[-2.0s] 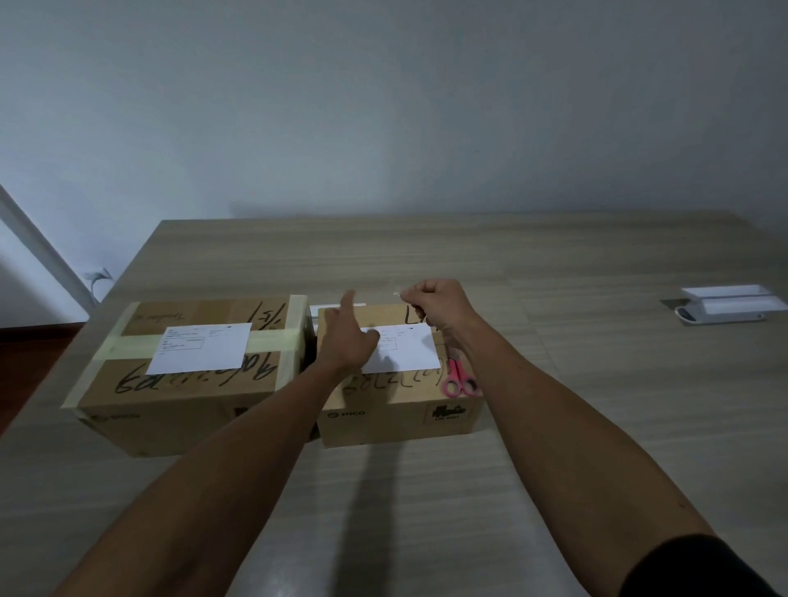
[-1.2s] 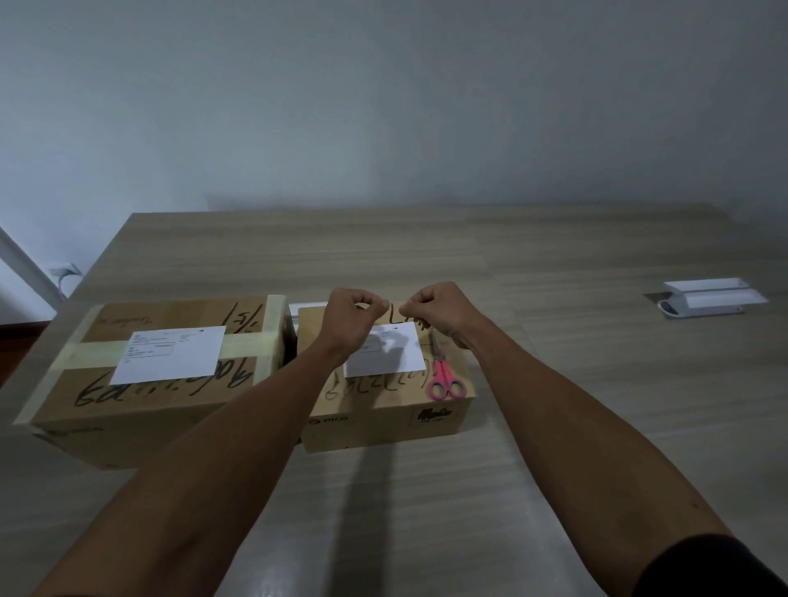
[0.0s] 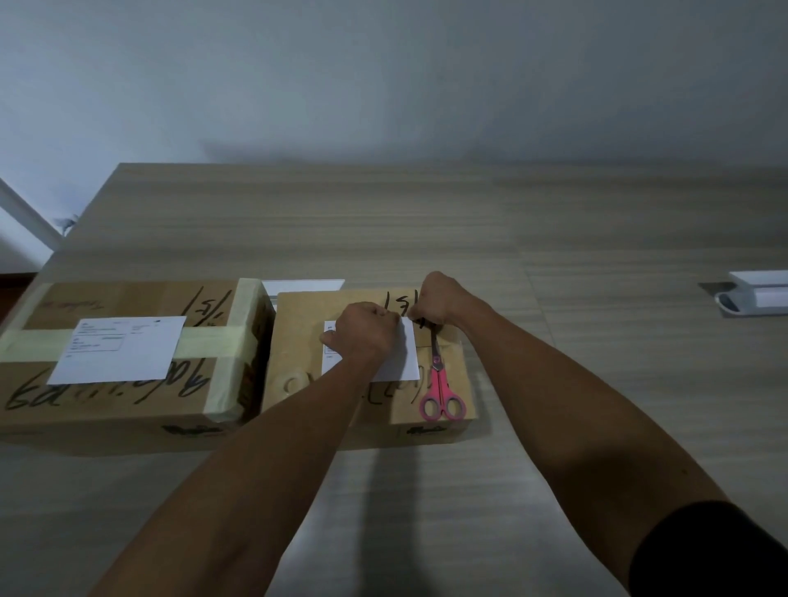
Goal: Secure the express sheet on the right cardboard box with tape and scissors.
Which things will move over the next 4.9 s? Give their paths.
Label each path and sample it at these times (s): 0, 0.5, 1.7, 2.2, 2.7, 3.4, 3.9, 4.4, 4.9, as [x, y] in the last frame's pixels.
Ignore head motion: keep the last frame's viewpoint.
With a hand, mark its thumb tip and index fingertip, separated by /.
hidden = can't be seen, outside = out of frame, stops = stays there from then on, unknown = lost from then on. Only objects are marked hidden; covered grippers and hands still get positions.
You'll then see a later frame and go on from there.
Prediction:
small roll of clear tape: [295, 383] [295, 383] hidden hidden [299, 383] [292, 327] [284, 318] [296, 328] [295, 353]
left hand: [383, 313]/[388, 329] [384, 314]/[386, 328] [369, 304]/[345, 301] [312, 355]/[301, 348] [297, 395]/[292, 383] [274, 360]/[273, 349] [267, 348]/[267, 334] [289, 353]/[285, 364] [293, 355]/[259, 397]
right hand: [411, 319]/[430, 314] [406, 319]/[423, 315] [417, 308]/[430, 302] [419, 343]/[427, 342] [434, 373]/[445, 366] [305, 342]/[295, 310] [286, 328]/[285, 315] [310, 316]/[317, 339] [313, 310]/[330, 326]

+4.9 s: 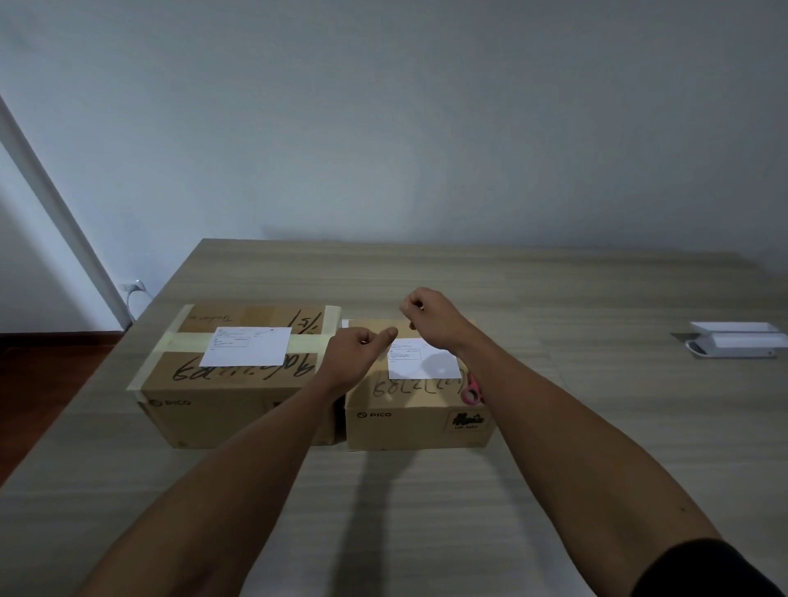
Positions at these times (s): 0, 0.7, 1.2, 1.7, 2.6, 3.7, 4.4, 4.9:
pink-handled scissors: [472, 386] [472, 386] [472, 386] [472, 386] [475, 375] [438, 351] [430, 348] [460, 352]
small roll of clear tape: [387, 338] [390, 347] [395, 353] [402, 354] [418, 375] [372, 340] [379, 350] [375, 360]
left hand: [396, 329]/[369, 360] [395, 350]/[386, 357] [404, 352]/[399, 311] [411, 355]/[409, 313] [430, 376]/[421, 338] [381, 346]/[382, 306] [385, 362]/[396, 324] [386, 373]/[382, 314]
right hand: [406, 304]/[413, 318] [410, 303]/[409, 310] [403, 305]/[401, 309] [409, 306]/[405, 307] [469, 394]/[495, 388] [447, 372]/[451, 374] [443, 375]/[456, 374] [460, 371]/[477, 374]

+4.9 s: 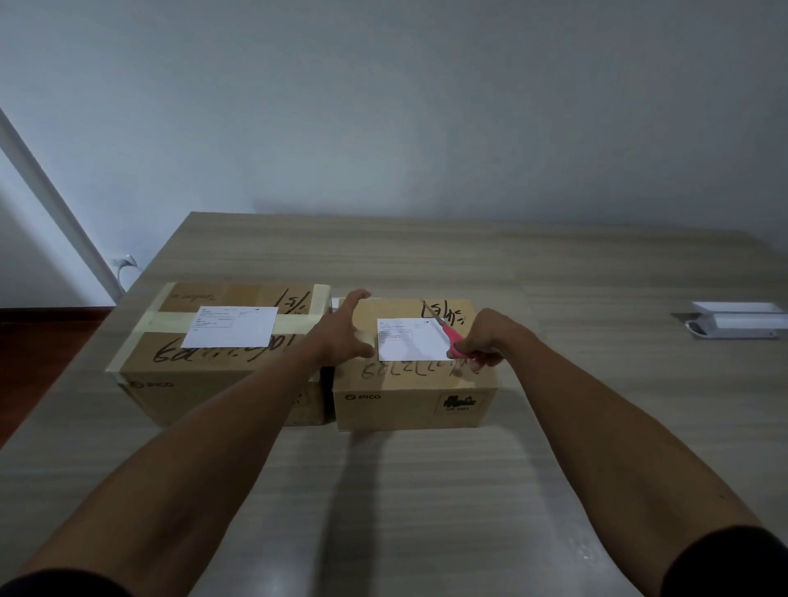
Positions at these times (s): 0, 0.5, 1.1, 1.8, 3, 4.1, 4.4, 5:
pink-handled scissors: [452, 335] [476, 347] [474, 343] hidden [474, 349] stops
left hand: [374, 356]/[371, 295] [366, 360]/[359, 302] [375, 341]/[361, 298] [370, 322]/[372, 268] [358, 301]/[347, 294] [378, 339]/[377, 345] [376, 353]/[378, 363] [379, 352]/[373, 362]
right hand: [452, 354]/[469, 357] [478, 378]/[483, 373] [469, 373]/[480, 359] [395, 290]/[392, 294] [393, 292]/[395, 297] [406, 353]/[403, 347] [409, 357]/[415, 337] [401, 360]/[408, 338]

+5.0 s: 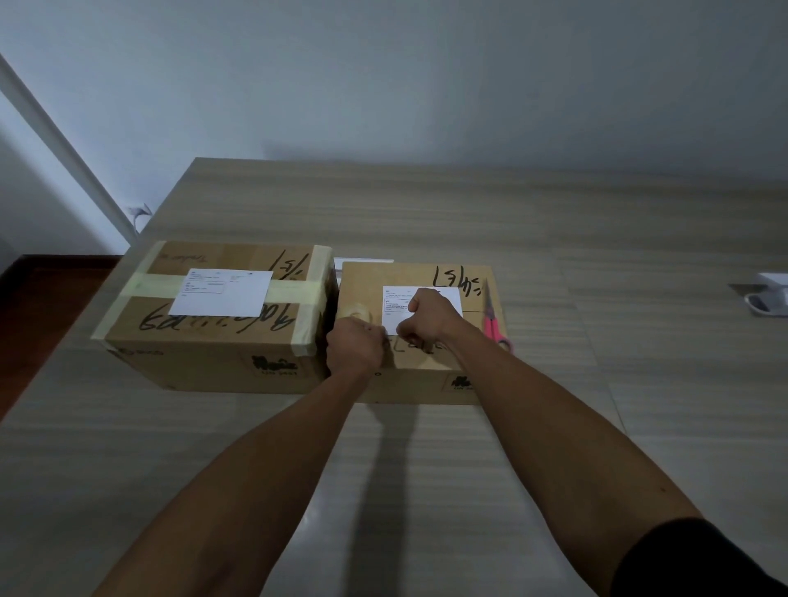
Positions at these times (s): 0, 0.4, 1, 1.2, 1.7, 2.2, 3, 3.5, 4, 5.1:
small roll of clear tape: [358, 314] [358, 314] [358, 314] [358, 314] [358, 314] [357, 318] [396, 255] [392, 257] [391, 274] [406, 294]
left hand: [381, 326]/[374, 336] [383, 329]/[374, 336] [382, 328]/[376, 338] [385, 329]/[364, 336] [377, 330]/[355, 331] [368, 333]/[352, 306] [391, 268]/[392, 262] [403, 266]/[402, 272] [400, 257]/[378, 297] [418, 282]/[409, 251]
right hand: [405, 337]/[413, 312] [410, 340]/[413, 315] [403, 338]/[410, 320] [401, 337]/[415, 319] [389, 341]/[414, 325] [405, 320]/[424, 316] [413, 250]/[410, 238] [407, 251]/[409, 251] [411, 243]/[412, 246] [414, 242]/[412, 245]

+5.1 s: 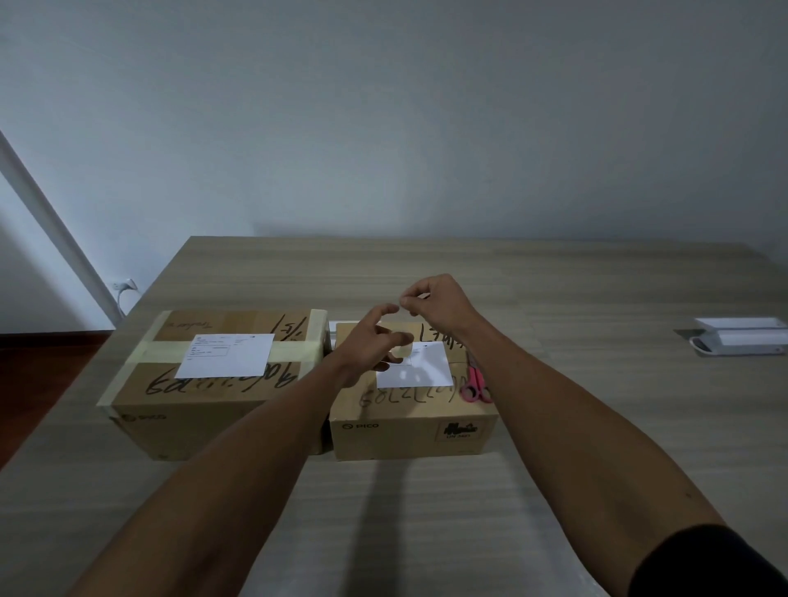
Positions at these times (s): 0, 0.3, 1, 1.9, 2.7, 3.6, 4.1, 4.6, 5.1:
pink-handled scissors: [474, 378] [474, 378] [474, 378] [474, 378] [474, 378] [474, 378] [475, 373] [485, 360] [431, 350]
small roll of clear tape: [400, 346] [402, 347] [404, 347] [407, 358] [404, 365] [407, 369] [408, 368] [398, 367] [363, 339]
left hand: [410, 334]/[400, 309] [412, 337]/[404, 307] [413, 340]/[404, 303] [418, 346]/[393, 310] [415, 355]/[406, 326] [418, 364]/[413, 333] [418, 367]/[411, 337] [412, 368]/[402, 333] [375, 343]/[371, 307]
right hand: [405, 301]/[403, 303] [404, 301]/[404, 300] [426, 309]/[419, 311] [411, 325]/[410, 332] [415, 319]/[418, 327] [451, 335]/[453, 339] [461, 392]/[485, 386] [490, 381]/[499, 374] [438, 378]/[451, 374]

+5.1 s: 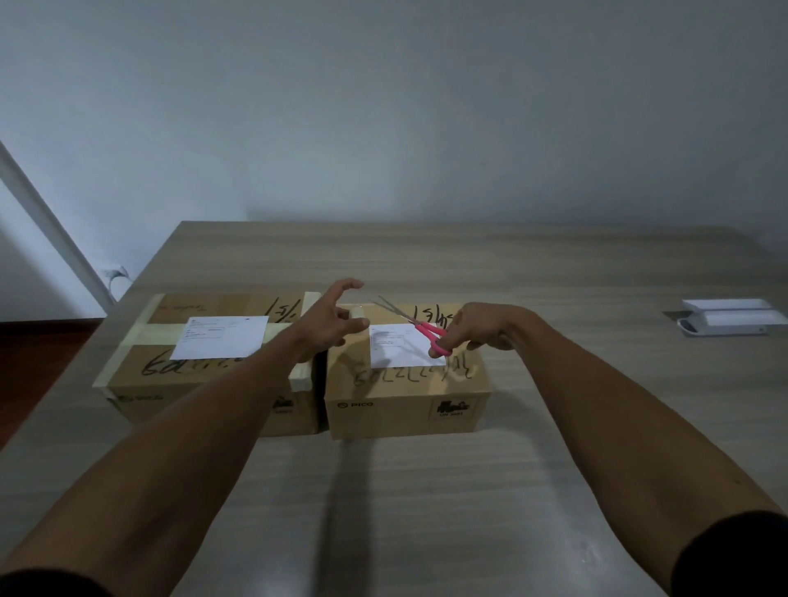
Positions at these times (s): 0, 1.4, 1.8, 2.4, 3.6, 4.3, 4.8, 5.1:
pink-handled scissors: [424, 327] [456, 337] [467, 341] [460, 336] hidden [466, 348] stops
small roll of clear tape: [357, 319] [355, 353] [355, 351] [357, 352] hidden hidden [357, 347] [357, 347]
left hand: [369, 322]/[365, 287] [366, 370]/[358, 304] [357, 350]/[354, 299] [358, 347]/[353, 302] [379, 344]/[384, 291] [400, 317]/[397, 338] [437, 339]/[437, 348] [436, 356]/[435, 366]
right hand: [431, 355]/[444, 352] [454, 357]/[474, 353] [460, 365]/[477, 362] [461, 358]/[480, 351] [392, 314]/[392, 318] [430, 326]/[435, 334] [461, 345]/[464, 346] [455, 362]/[472, 362]

